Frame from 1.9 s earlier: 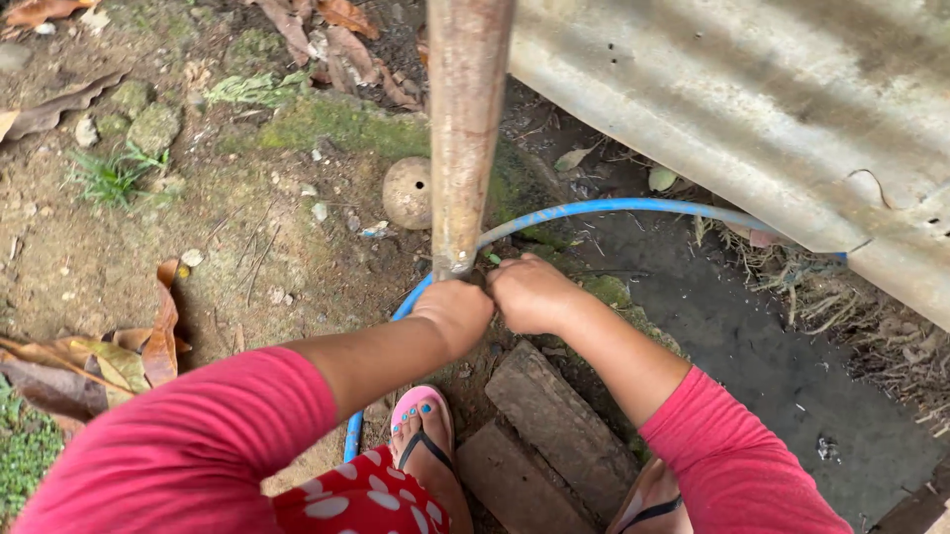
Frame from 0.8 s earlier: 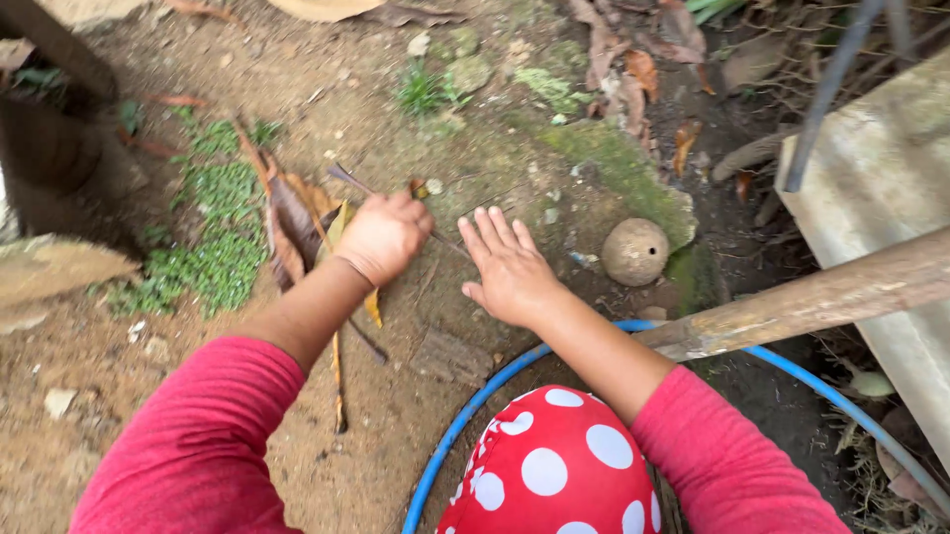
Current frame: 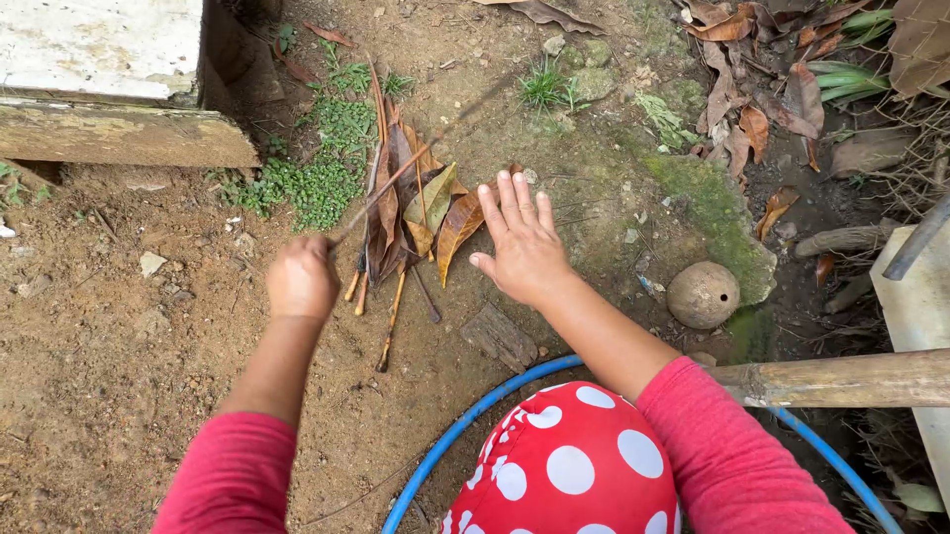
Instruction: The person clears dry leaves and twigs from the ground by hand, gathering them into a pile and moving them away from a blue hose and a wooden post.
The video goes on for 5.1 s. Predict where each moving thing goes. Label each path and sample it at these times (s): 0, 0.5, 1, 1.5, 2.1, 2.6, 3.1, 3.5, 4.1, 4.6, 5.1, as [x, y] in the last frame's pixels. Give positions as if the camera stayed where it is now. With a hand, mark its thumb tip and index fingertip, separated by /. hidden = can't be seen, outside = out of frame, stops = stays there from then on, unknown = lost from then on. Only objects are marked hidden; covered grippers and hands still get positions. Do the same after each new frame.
long thin dark twig: [416, 159] [459, 180] [466, 204] [466, 204] [466, 204] hidden hidden hidden hidden hidden hidden
left hand: [329, 243]/[327, 253] [449, 272]/[422, 232] [620, 362]/[650, 311] [743, 500]/[829, 496] [801, 524]/[852, 504] [813, 464]/[856, 442] [830, 431]/[861, 404] [837, 434]/[864, 406] [841, 436]/[866, 406] [836, 435]/[858, 405] [832, 432]/[856, 403]
right hand: [472, 256]/[486, 185] [505, 283]/[533, 213] [629, 377]/[683, 322] outside/[822, 501] [791, 528]/[823, 508] [798, 476]/[818, 465] [787, 448]/[798, 433] [803, 442]/[806, 432] [797, 433]/[796, 422] [798, 439]/[799, 426] [839, 479]/[849, 472]

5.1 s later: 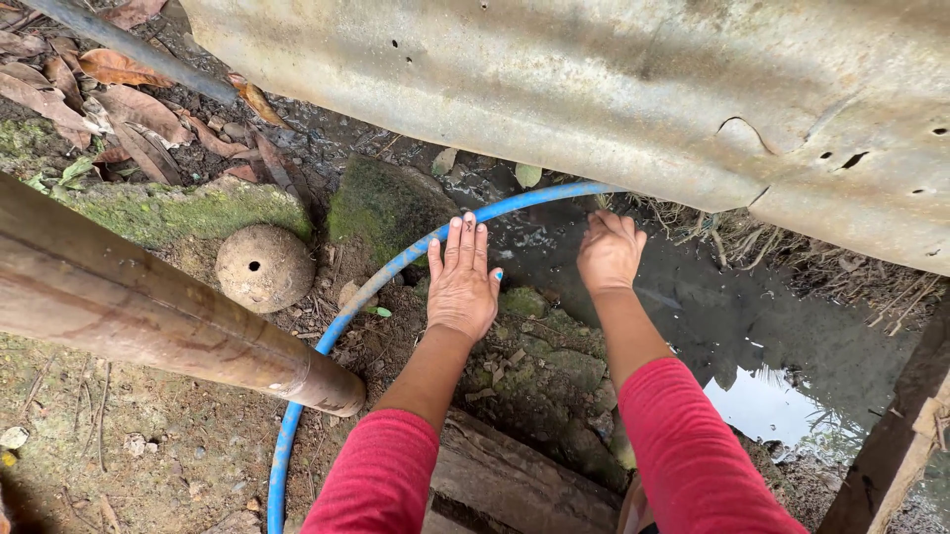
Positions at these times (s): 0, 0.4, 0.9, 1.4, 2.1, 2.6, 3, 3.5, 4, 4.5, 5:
large wet black leaf: hidden hidden hidden hidden [566, 226] [577, 229] hidden hidden hidden [555, 223] [549, 268]
left hand: [496, 270]/[478, 224] [501, 275]/[481, 230] [495, 269]/[473, 223] [494, 265]/[470, 221] [503, 267]/[479, 222] [523, 276]/[496, 230] [522, 274]/[492, 229] [517, 272]/[484, 230] [511, 269]/[481, 228] [521, 276]/[490, 232] [518, 313]/[508, 259]
right hand: [591, 235]/[589, 217] [548, 259]/[546, 260] [545, 250]/[536, 249] [513, 253]/[531, 242] [572, 252]/[579, 252] [595, 252]/[600, 229] [583, 233]/[580, 230] [558, 225]/[557, 220] [545, 222]/[541, 213] [580, 245]/[581, 246] [581, 288]/[581, 287]

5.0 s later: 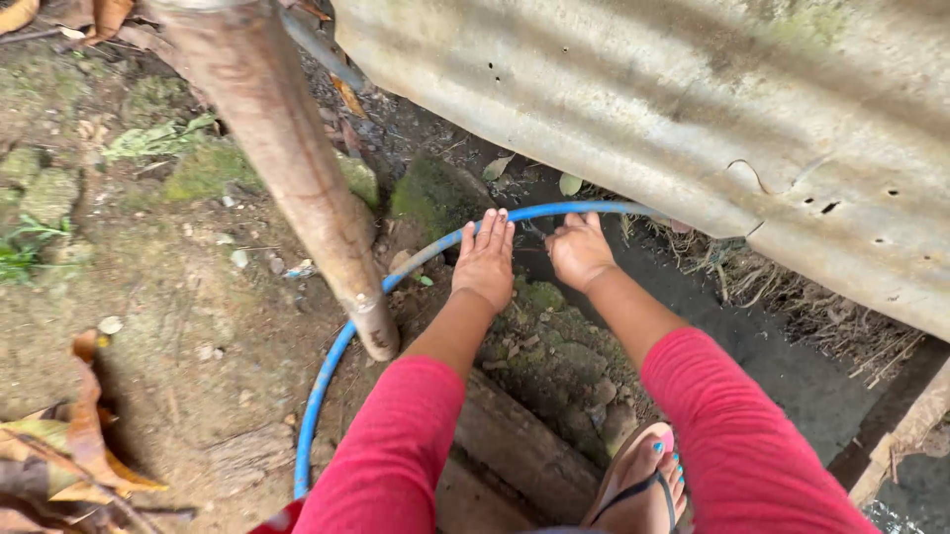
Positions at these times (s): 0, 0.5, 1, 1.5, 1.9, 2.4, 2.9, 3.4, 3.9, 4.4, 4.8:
large wet black leaf: [536, 231] [529, 242] [414, 299] [275, 367] [147, 402] [72, 444] [99, 464] outside stops
left hand: [506, 262]/[507, 219] [485, 278]/[500, 218] [378, 362]/[408, 297] [148, 410]/[121, 343] outside outside outside [23, 514]/outside [176, 513]/[172, 458] [362, 471]/[392, 422] [459, 379]/[487, 328]
right hand: [555, 257]/[555, 257] [538, 276]/[548, 277] [429, 349]/[435, 337] [202, 396]/[216, 379] [39, 441]/[54, 421] outside outside [67, 492]/[40, 425] outside/[222, 470] [427, 436]/[420, 398] [511, 366]/[510, 325]

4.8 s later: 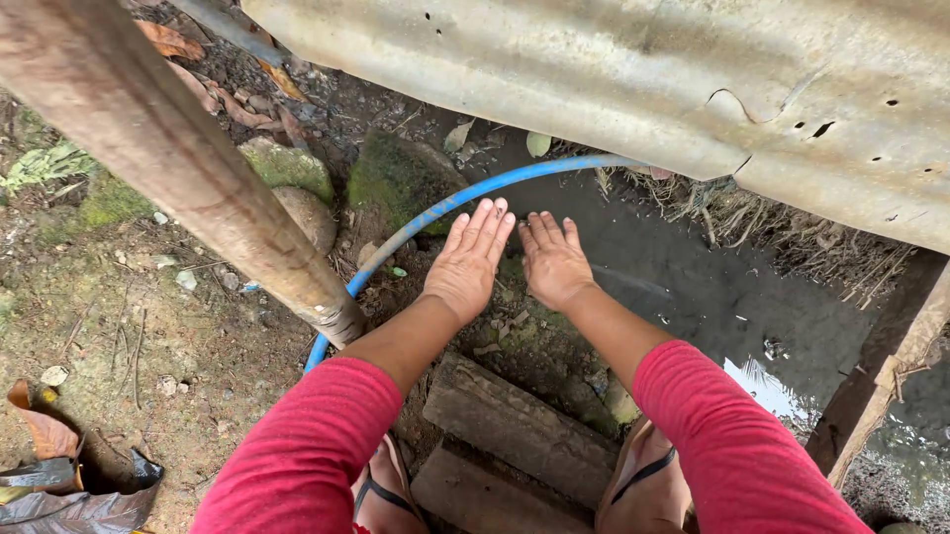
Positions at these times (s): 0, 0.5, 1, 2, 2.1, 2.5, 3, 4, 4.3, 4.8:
left hand: [478, 262]/[506, 212] [489, 214]/[513, 168] [470, 231]/[498, 183] [444, 262]/[466, 202] [418, 284]/[442, 219] [242, 375]/[235, 307] outside [65, 371]/outside [135, 331]/[80, 283] [162, 236]/[108, 182]
right hand: [524, 260]/[524, 224] [553, 220]/[540, 200] [550, 218]/[533, 204] [496, 250]/[473, 221] [473, 266]/[455, 242] [322, 384]/[266, 343] [36, 429]/outside [81, 351]/[41, 290] [155, 319]/[116, 261] [187, 240]/[164, 173]

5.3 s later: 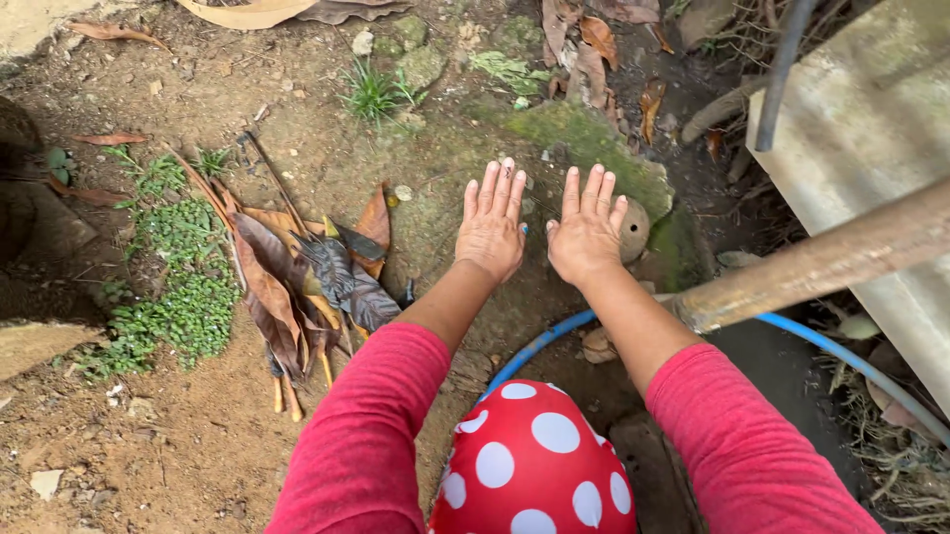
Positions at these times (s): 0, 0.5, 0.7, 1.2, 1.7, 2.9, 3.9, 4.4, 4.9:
left hand: [525, 226]/[518, 171] [530, 204]/[516, 157] [529, 172]/[512, 126] [485, 70]/[461, 11] outside [363, 77]/[340, 36] [284, 77]/[253, 21] [310, 25]/outside outside
right hand: [550, 224]/[578, 168] [545, 205]/[560, 150] [541, 178]/[554, 124] [496, 79]/[495, 21] [448, 43]/outside [387, 123]/[380, 54] [355, 86]/[341, 41] [340, 15]/outside outside

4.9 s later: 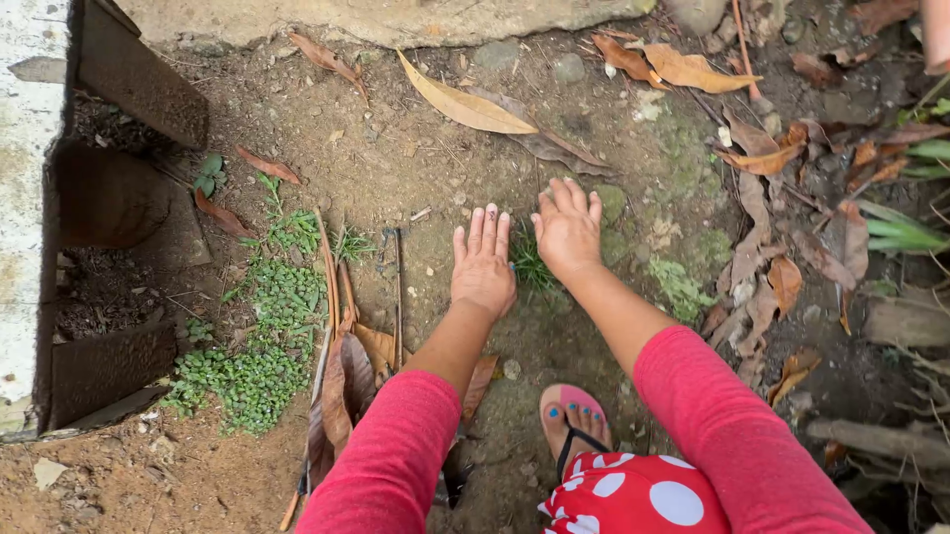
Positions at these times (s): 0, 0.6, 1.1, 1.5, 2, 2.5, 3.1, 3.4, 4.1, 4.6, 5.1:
long yellow-tan dry leaf: [463, 107] [463, 107] [465, 100] [461, 95] [477, 169] [482, 173] [474, 175] [460, 161] [394, 204] [323, 251] [339, 355]
long gray-brown dry leaf: [546, 142] [546, 142] [546, 142] [546, 142] [546, 142] [546, 142] [491, 106] [457, 113] [343, 193] [307, 342] [265, 496]
left hand: [508, 264]/[501, 213] [511, 243]/[493, 195] [508, 225]/[486, 180] [495, 209]/[471, 158] [459, 144]/[427, 144] [483, 150]/[486, 150] [471, 165]/[440, 148] [453, 151]/[453, 150] [362, 218]/[366, 219] [271, 322]/[268, 316] [255, 440]/[257, 422]
right hand: [535, 219]/[540, 196] [525, 194]/[532, 193] [517, 143]/[524, 141] [495, 99]/[496, 96] [495, 162]/[496, 160] [490, 161]/[491, 161] [520, 143]/[521, 127] [476, 163]/[471, 147] [384, 246]/[385, 213] [315, 347]/[289, 294] [262, 489]/[235, 432]

